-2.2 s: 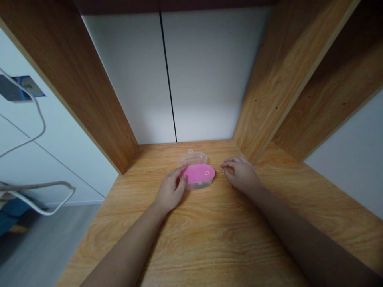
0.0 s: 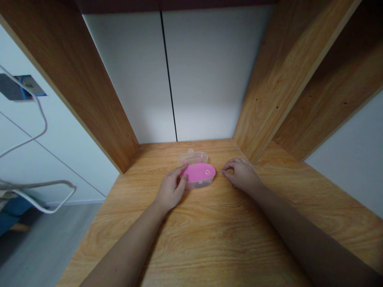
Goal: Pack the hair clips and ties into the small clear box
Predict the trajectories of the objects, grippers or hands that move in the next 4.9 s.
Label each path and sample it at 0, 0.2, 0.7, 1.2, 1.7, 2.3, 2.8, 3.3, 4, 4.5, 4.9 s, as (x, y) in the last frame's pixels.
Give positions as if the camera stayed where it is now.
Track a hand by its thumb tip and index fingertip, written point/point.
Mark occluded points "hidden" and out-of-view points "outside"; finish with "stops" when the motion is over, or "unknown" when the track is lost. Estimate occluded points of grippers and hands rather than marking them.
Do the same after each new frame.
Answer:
small pale hair tie: (223, 171) (222, 171) (213, 168) (208, 170) hidden hidden hidden (208, 171) stops
small pale blue hair tie: hidden hidden hidden hidden hidden hidden hidden (232, 175) (220, 166) (201, 177) (200, 177)
right hand: (224, 170)/(225, 171) (224, 170)/(224, 171) (216, 169)/(213, 168) (214, 171)/(210, 170) (214, 181)/(203, 175) (212, 182)/(201, 175) (216, 178)/(206, 172) (236, 179)/(236, 181) (222, 166)/(221, 166) (208, 175)/(204, 175) (229, 181)/(230, 181)

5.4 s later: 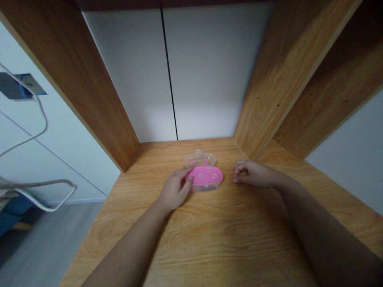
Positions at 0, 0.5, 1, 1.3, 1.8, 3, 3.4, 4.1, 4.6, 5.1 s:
small black hair tie: (237, 183) (237, 184) (214, 169) (205, 176) stops
left hand: (192, 177)/(196, 166) (192, 177)/(196, 166) (192, 177)/(196, 166) (192, 177)/(196, 166) (192, 177)/(196, 166) (198, 184)/(180, 154) (199, 184)/(196, 163) (203, 187)/(198, 165) (203, 185)/(197, 165) (201, 183)/(197, 164)
right hand: (234, 182)/(237, 183) (236, 185)/(241, 184) (214, 168)/(214, 168) (205, 176)/(205, 178) (208, 173)/(207, 174) (219, 165)/(212, 156) (209, 177)/(204, 169) (208, 186)/(202, 169) (206, 184)/(201, 166) (206, 183)/(201, 168)

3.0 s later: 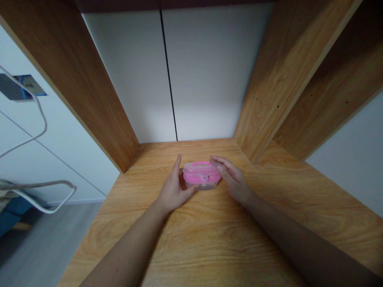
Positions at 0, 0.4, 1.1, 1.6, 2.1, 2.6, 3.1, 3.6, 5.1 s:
small clear box with hinged lid: (202, 175) (201, 176) (201, 176) (200, 176) (201, 176) (201, 175) (238, 153) (248, 155) (248, 156)
pink oval tray insert: (202, 174) (201, 174) (200, 173) (200, 173) (200, 173) (201, 173) (238, 151) (248, 151) (248, 153)
small black hair tie: (205, 175) (205, 175) (205, 175) (205, 175) (205, 175) (205, 175) (237, 153) (246, 155) (246, 155)
left hand: (197, 185)/(179, 155) (198, 185)/(195, 164) (201, 188)/(197, 166) (202, 186)/(196, 166) (200, 185)/(196, 165) (198, 185)/(191, 162) (193, 181)/(189, 162) (192, 182)/(190, 164) (190, 183)/(193, 180)
right hand: (217, 166)/(211, 158) (208, 179)/(202, 170) (207, 187)/(201, 170) (205, 186)/(200, 168) (205, 185)/(200, 169) (208, 184)/(201, 168) (230, 156)/(246, 147) (238, 155)/(262, 150) (209, 189)/(205, 180)

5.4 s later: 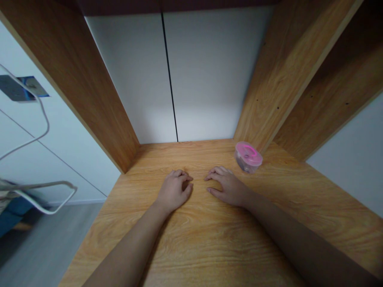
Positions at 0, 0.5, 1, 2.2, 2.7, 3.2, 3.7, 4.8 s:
small clear box with hinged lid: (248, 157) (248, 157) (248, 157) (246, 155) (213, 161) (199, 177) stops
pink oval tray insert: (249, 154) (249, 154) (249, 154) (247, 153) (213, 158) (199, 175) stops
small black hair tie: (247, 156) (247, 156) (247, 156) hidden (216, 161) (204, 176) (201, 170) (201, 170)
left hand: (191, 184)/(194, 181) (191, 184)/(194, 181) (191, 184)/(194, 181) (191, 184)/(194, 182) (194, 184)/(189, 166) (197, 189)/(194, 165) (203, 191)/(193, 166) (201, 189)/(195, 163)
right hand: (209, 190)/(205, 181) (210, 190)/(205, 181) (210, 190)/(205, 181) (242, 157)/(249, 148) (220, 166)/(222, 149) (210, 180)/(202, 167) (208, 177)/(206, 166) (205, 179)/(208, 173)

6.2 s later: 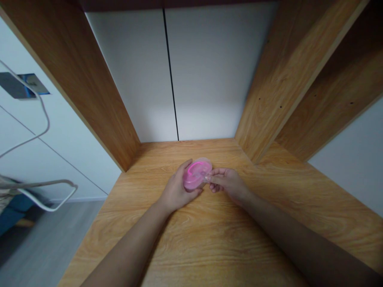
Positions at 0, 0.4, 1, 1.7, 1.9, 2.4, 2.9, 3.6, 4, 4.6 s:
pink oval tray insert: (198, 175) (203, 177) (203, 177) (203, 177) (204, 177) (228, 157) (225, 166) (224, 165) (224, 165) (237, 160)
small black hair tie: (204, 175) (208, 178) (208, 179) (210, 181) (210, 180) (235, 161) (226, 169) (224, 170) (225, 168) (223, 171)
left hand: (200, 190)/(192, 162) (202, 192)/(182, 155) (199, 191)/(194, 164) (200, 192)/(196, 166) (200, 192)/(196, 166) (195, 184)/(187, 162) stops
right hand: (205, 178)/(210, 179) (211, 178)/(213, 157) (209, 182)/(209, 160) (208, 185)/(208, 164) (209, 185)/(211, 160) (226, 160)/(237, 146) (233, 161)/(233, 156) (228, 164)/(228, 157) (227, 165)/(224, 158) (240, 160)/(243, 150)

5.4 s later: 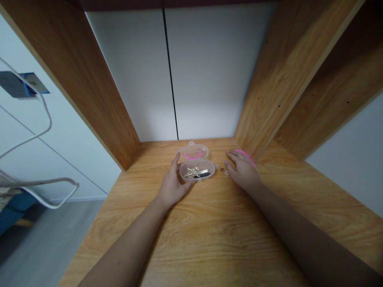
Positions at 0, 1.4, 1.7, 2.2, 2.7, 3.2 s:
small clear box with hinged lid: (197, 170) (205, 177) (206, 179) (209, 181) (208, 172) (193, 165)
long silver hair clip: hidden (210, 190) (219, 207) stops
black hair clip: (202, 175) hidden (208, 192) stops
gold decorative hair clip: (193, 171) hidden (202, 193) stops
left hand: (195, 181)/(180, 153) (192, 189)/(197, 164) (193, 190)/(201, 167) (190, 193)/(204, 169) (196, 188)/(199, 162) (193, 175)/(185, 161)
right hand: (226, 162)/(226, 153) (221, 170)/(213, 165) (222, 175)/(212, 169) (226, 184)/(214, 175) (230, 164)/(218, 162) (223, 162)/(219, 159)

